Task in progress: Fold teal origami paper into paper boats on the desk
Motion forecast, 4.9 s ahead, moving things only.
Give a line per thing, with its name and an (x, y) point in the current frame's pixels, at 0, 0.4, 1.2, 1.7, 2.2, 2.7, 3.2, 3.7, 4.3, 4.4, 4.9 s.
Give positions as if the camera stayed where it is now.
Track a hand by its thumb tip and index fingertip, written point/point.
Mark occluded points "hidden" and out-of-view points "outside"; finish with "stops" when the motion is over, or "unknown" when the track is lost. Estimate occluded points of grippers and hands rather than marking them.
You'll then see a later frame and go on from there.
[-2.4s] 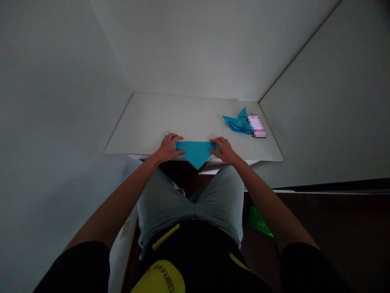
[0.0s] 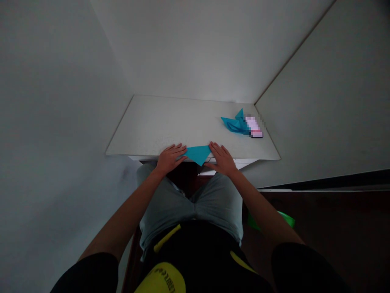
teal origami paper: (199, 154) (197, 143) (199, 137) (199, 137) (197, 135) (197, 138) (197, 138) (200, 137) (197, 139) (198, 138) (195, 142)
left hand: (186, 157)/(189, 151) (185, 142)/(183, 142) (189, 144)/(185, 142) (189, 143)/(184, 141) (188, 140)/(184, 140) (188, 141)/(184, 142) (186, 139)/(182, 142) (190, 143)/(188, 138) (189, 144)/(191, 133) (190, 143)/(192, 133) (191, 137)/(189, 128)
right hand: (205, 164)/(207, 145) (207, 146)/(206, 144) (210, 142)/(215, 132) (208, 143)/(215, 130) (209, 141)/(212, 133) (208, 143)/(212, 133) (210, 141)/(211, 136) (209, 138)/(212, 132) (203, 141)/(210, 123) (202, 141)/(213, 123) (201, 142)/(199, 132)

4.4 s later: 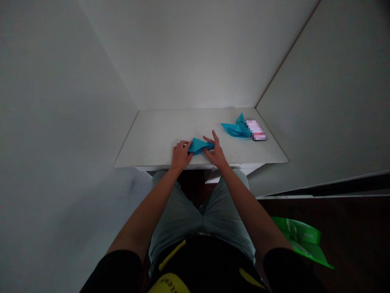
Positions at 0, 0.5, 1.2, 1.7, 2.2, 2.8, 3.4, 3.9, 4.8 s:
left hand: (191, 151)/(193, 142) (192, 146)/(190, 137) (189, 146)/(188, 143) (192, 144)/(192, 143) (191, 151)/(195, 148) (195, 150)/(196, 152) (191, 150)/(191, 143) (190, 145)/(190, 147) (194, 146)/(192, 150)
right hand: (202, 149)/(212, 130) (202, 149)/(200, 140) (208, 146)/(208, 143) (207, 144)/(206, 143) (207, 150)/(203, 147) (202, 152)/(202, 148) (203, 151)/(202, 148) (207, 144)/(210, 145) (205, 145)/(210, 149)

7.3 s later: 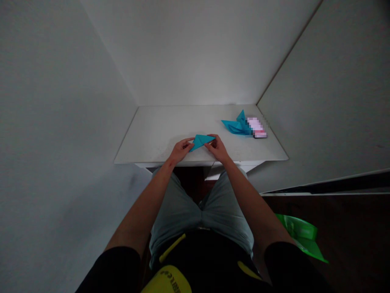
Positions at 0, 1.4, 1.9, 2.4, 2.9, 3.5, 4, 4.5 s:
left hand: (195, 145)/(195, 139) (195, 144)/(195, 148) (192, 147)/(194, 143) (198, 146)/(196, 141) (193, 137)/(194, 139) (193, 140)/(193, 140) (195, 145)/(192, 139) (199, 148)/(196, 148)
right hand: (204, 144)/(207, 137) (200, 147)/(204, 136) (203, 143)/(202, 141) (202, 143)/(201, 147) (207, 138)/(205, 143) (209, 137)/(207, 142) (213, 136)/(212, 142) (203, 144)/(206, 147)

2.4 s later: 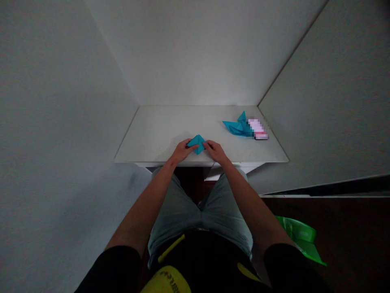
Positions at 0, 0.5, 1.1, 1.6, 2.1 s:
left hand: (199, 146)/(196, 142) (193, 138)/(194, 140) (193, 140)/(194, 140) (195, 145)/(192, 140) (199, 149)/(196, 148)
right hand: (202, 143)/(201, 147) (208, 138)/(206, 143) (210, 137)/(208, 143) (213, 136)/(212, 142) (203, 145)/(206, 147)

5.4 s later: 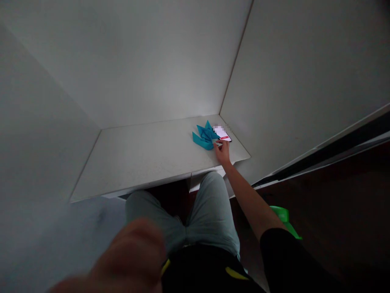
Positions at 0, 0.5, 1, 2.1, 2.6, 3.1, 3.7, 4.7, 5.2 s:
teal origami paper: (203, 142) (203, 143) (204, 143) (176, 155) (176, 154) (175, 157) (173, 163) (178, 163) (180, 164)
right hand: (215, 143)/(217, 142) (214, 146)/(214, 144) (209, 148)/(209, 146) (174, 159)/(177, 155) (179, 153)/(178, 152) (179, 154)/(181, 157) (172, 160)/(174, 160) (174, 158)/(174, 157) (173, 156)/(177, 153)

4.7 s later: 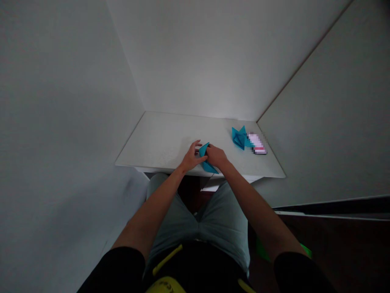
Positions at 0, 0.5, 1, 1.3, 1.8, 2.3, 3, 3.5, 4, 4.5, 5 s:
teal origami paper: (207, 160) (208, 161) (209, 161) (208, 161) (207, 160) (208, 161) (198, 155) (199, 156) (205, 153) (206, 150) (209, 149)
left hand: (206, 157)/(201, 141) (200, 152)/(201, 145) (200, 152)/(203, 147) (199, 151)/(202, 147) (196, 150)/(199, 144) (203, 153)/(202, 146) (200, 145)/(199, 147) (199, 144)/(198, 145) (202, 148)/(200, 145) (202, 156)/(198, 142) (197, 147)/(198, 144)
right hand: (204, 154)/(203, 153) (203, 152)/(207, 150) (203, 150)/(207, 149) (202, 152)/(205, 150) (202, 153)/(206, 150) (203, 149)/(206, 145) (205, 142)/(206, 139) (209, 149)/(208, 145) (214, 148)/(214, 144) (215, 150)/(215, 146) (220, 152)/(218, 148)

